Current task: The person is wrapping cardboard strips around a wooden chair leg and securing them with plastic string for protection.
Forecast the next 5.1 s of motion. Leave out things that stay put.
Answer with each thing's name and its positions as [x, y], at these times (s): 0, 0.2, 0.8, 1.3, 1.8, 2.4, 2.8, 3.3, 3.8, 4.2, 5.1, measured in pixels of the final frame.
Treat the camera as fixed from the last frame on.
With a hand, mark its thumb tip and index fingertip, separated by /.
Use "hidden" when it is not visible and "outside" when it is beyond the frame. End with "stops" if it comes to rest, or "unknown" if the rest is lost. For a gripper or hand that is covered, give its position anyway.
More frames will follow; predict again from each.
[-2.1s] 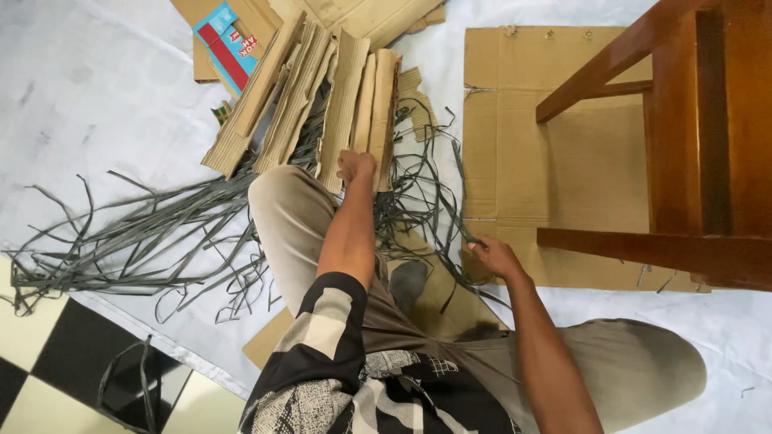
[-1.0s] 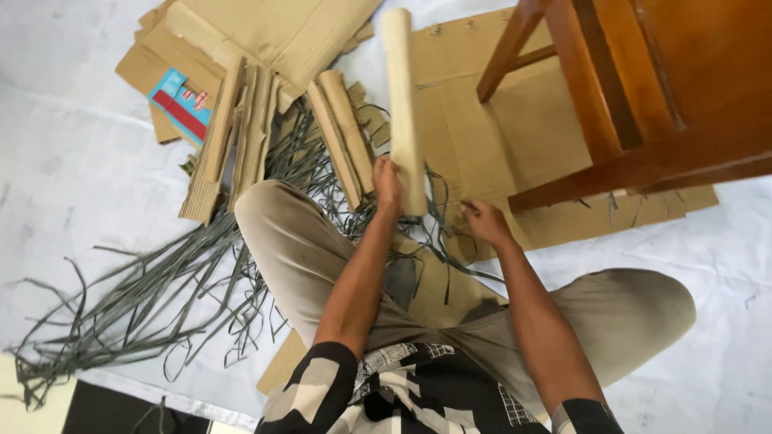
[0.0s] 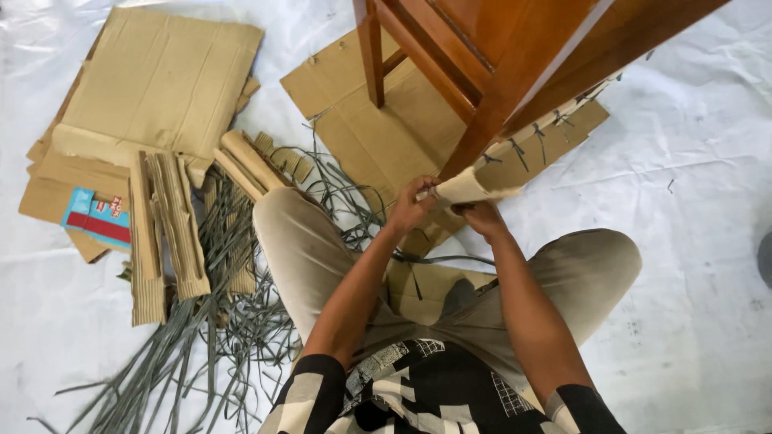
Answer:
corrugated cardboard strip: [466, 190] [465, 177] [482, 142] [491, 136] [489, 138] [470, 151] [470, 157] [462, 153] stops
gray plastic string: hidden hidden hidden hidden hidden hidden hidden hidden [363, 218] [419, 214] [437, 209]
left hand: [437, 201]/[438, 183] [450, 198]/[449, 177] [455, 172]/[446, 157] [459, 174]/[454, 143] [459, 177]/[455, 140] [420, 194]/[426, 171] [379, 199]/[379, 190] [372, 211]/[356, 206] [361, 192]/[353, 198] [422, 212]/[429, 202] [435, 209]/[436, 204]
right hand: [451, 209]/[457, 201] [467, 199]/[471, 189] [467, 183]/[472, 176] [474, 172]/[492, 155] [459, 170]/[479, 156] [456, 179]/[483, 165] [458, 190]/[496, 184] [438, 220]/[445, 218] [436, 219]/[440, 215] [425, 189]/[425, 192] [433, 224]/[437, 233]

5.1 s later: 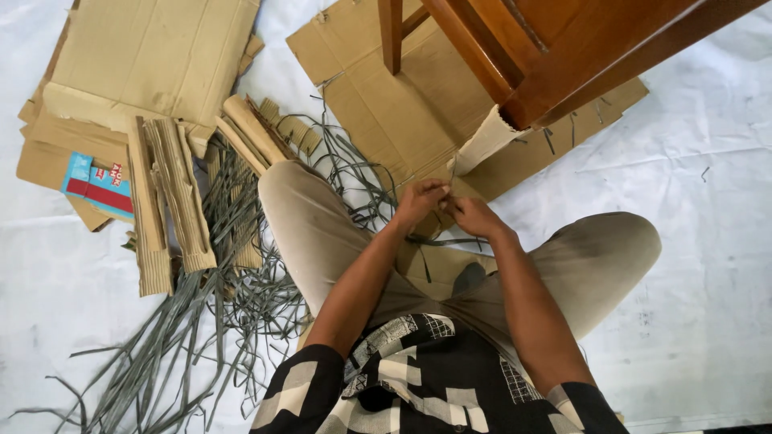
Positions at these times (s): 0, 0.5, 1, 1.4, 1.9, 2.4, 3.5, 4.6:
gray plastic string: [450, 190] [443, 186] [468, 185] [516, 144] [513, 145] [513, 149] [486, 124] [480, 151]
left hand: [447, 190]/[448, 185] [444, 193]/[443, 185] [436, 177]/[430, 172] [460, 176]/[452, 146] [489, 148]/[485, 114] [480, 125]/[483, 119] [482, 115]/[482, 112] [483, 163]/[481, 161]
right hand: [446, 208]/[448, 216] [444, 206]/[443, 195] [494, 200]/[501, 201] [527, 153]/[523, 148] [507, 148]/[507, 144] [481, 146]/[503, 160] [485, 148]/[500, 158] [498, 146]/[511, 147]

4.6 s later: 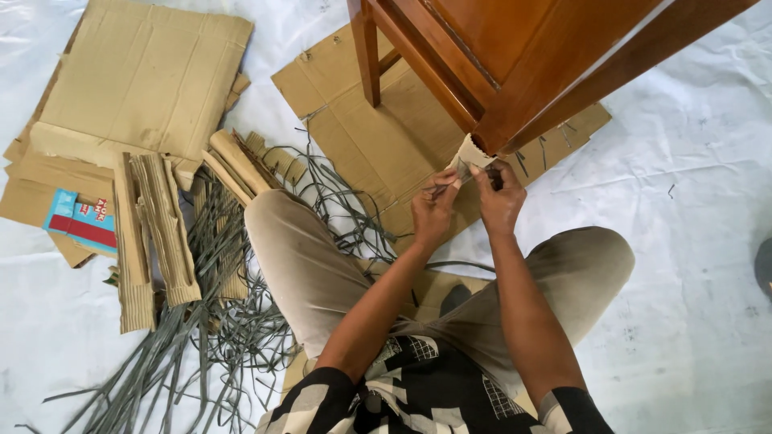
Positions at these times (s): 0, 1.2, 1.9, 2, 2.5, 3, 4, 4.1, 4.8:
left hand: [459, 183]/[457, 181] [460, 190]/[457, 186] [454, 195]/[458, 190] [453, 194]/[458, 190] [453, 200]/[457, 196] [453, 201]/[459, 174] [448, 195]/[457, 165] [449, 191]/[460, 180] [459, 175]/[457, 177]
right hand: [473, 167]/[485, 167] [458, 200]/[454, 202] [460, 178]/[460, 175] [454, 176]/[457, 175] [451, 173]/[455, 171] [450, 169]/[451, 163] [470, 180]/[468, 171] [469, 180]/[468, 172] [468, 181]/[467, 177]

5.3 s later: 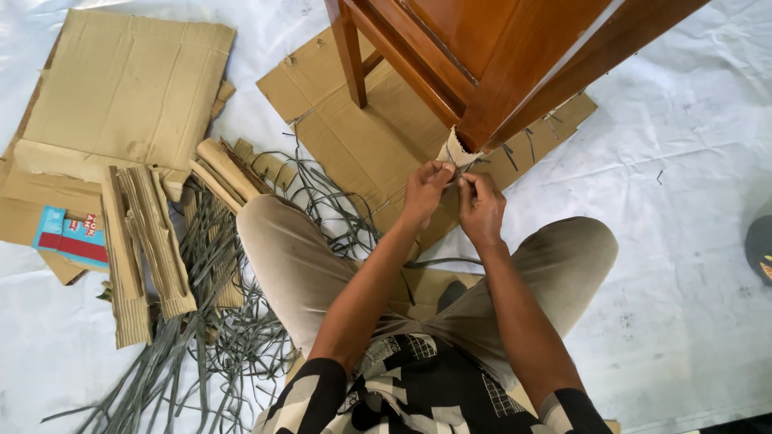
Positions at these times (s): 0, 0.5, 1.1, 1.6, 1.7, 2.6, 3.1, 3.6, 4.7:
left hand: [454, 167]/[455, 169] [455, 178]/[456, 168] [441, 177]/[442, 173] [436, 155]/[435, 153] [437, 154]/[435, 150] [446, 183]/[451, 177] [452, 179]/[448, 175] [451, 170]/[451, 167] [447, 180]/[452, 168]
right hand: [461, 178]/[460, 175] [460, 180]/[458, 176] [460, 176]/[463, 174] [474, 170]/[475, 175] [472, 170]/[474, 175] [465, 178]/[461, 169] [452, 178]/[450, 170] stops

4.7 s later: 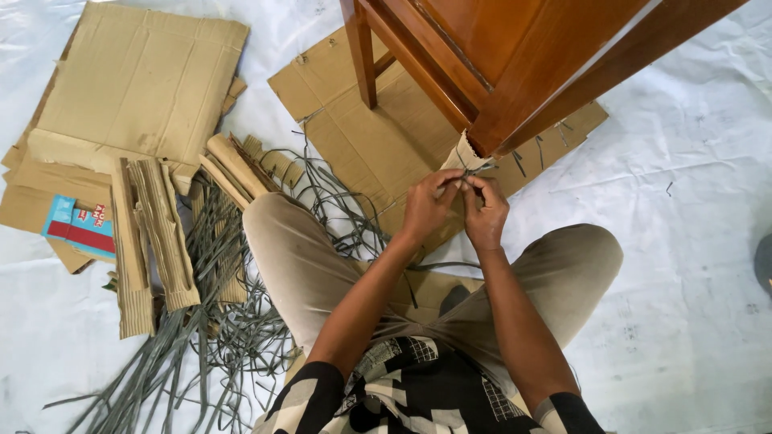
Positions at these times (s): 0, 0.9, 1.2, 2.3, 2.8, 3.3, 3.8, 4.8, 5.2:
gray plastic string: hidden hidden hidden hidden hidden hidden hidden [425, 208] [441, 215]
long gray plastic string: hidden hidden hidden hidden hidden hidden hidden [339, 138] [377, 127]
left hand: [457, 186]/[463, 174] [454, 168]/[458, 160] [453, 165]/[454, 156] [455, 198]/[457, 192] [387, 213]/[381, 206] [346, 220]/[333, 218] [349, 222]/[330, 220] [420, 208]/[417, 210] [430, 232]/[431, 228]
right hand: [464, 184]/[465, 178] [477, 189]/[477, 190] [476, 192]/[477, 193] [454, 210]/[454, 212] [431, 239]/[429, 236] [424, 241]/[422, 238] [420, 240]/[420, 237] [430, 210]/[430, 207] [453, 191]/[451, 195]

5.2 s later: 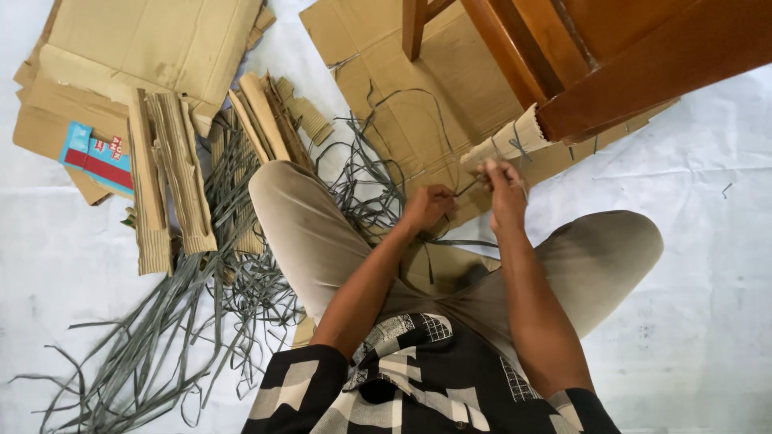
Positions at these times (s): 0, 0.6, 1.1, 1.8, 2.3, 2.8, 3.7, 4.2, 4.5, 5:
gray plastic string: [470, 184] [544, 207] [529, 190] [515, 161] [502, 171] [493, 162] [485, 160] stops
left hand: [454, 201]/[455, 196] [415, 207]/[408, 202] [475, 146]/[492, 109] [475, 139]/[479, 133] [480, 147]/[476, 141] [485, 153]/[482, 150] [486, 175]/[484, 170] [482, 183]/[481, 177] [481, 184]/[477, 178] [471, 174]/[480, 162]
right hand: [491, 161]/[488, 165] [580, 165]/[576, 178] [538, 129]/[539, 123] [525, 141]/[522, 148] [514, 157]/[513, 158] [500, 163]/[499, 161] [475, 188]/[475, 189] [499, 181]/[500, 173] [481, 168]/[489, 161] [491, 172]/[489, 162]

